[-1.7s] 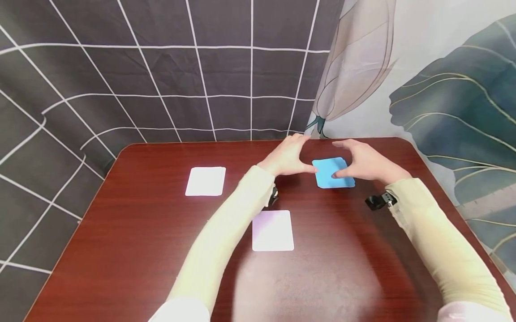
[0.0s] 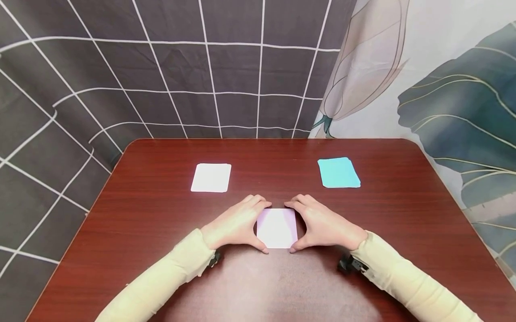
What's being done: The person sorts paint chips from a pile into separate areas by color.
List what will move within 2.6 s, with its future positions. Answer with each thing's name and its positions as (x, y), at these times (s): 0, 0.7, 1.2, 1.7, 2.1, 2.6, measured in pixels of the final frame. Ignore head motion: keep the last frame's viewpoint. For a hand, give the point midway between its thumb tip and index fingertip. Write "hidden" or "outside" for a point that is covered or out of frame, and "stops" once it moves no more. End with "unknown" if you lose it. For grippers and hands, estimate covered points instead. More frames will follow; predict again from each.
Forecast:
light purple square paint chip: (277, 228) (275, 228) (274, 230) (271, 213) (242, 185) (214, 174)
left hand: (274, 229) (274, 230) (273, 233) (267, 216) (238, 187) (206, 174)
right hand: (291, 228) (290, 229) (288, 233) (282, 215) (254, 185) (223, 175)

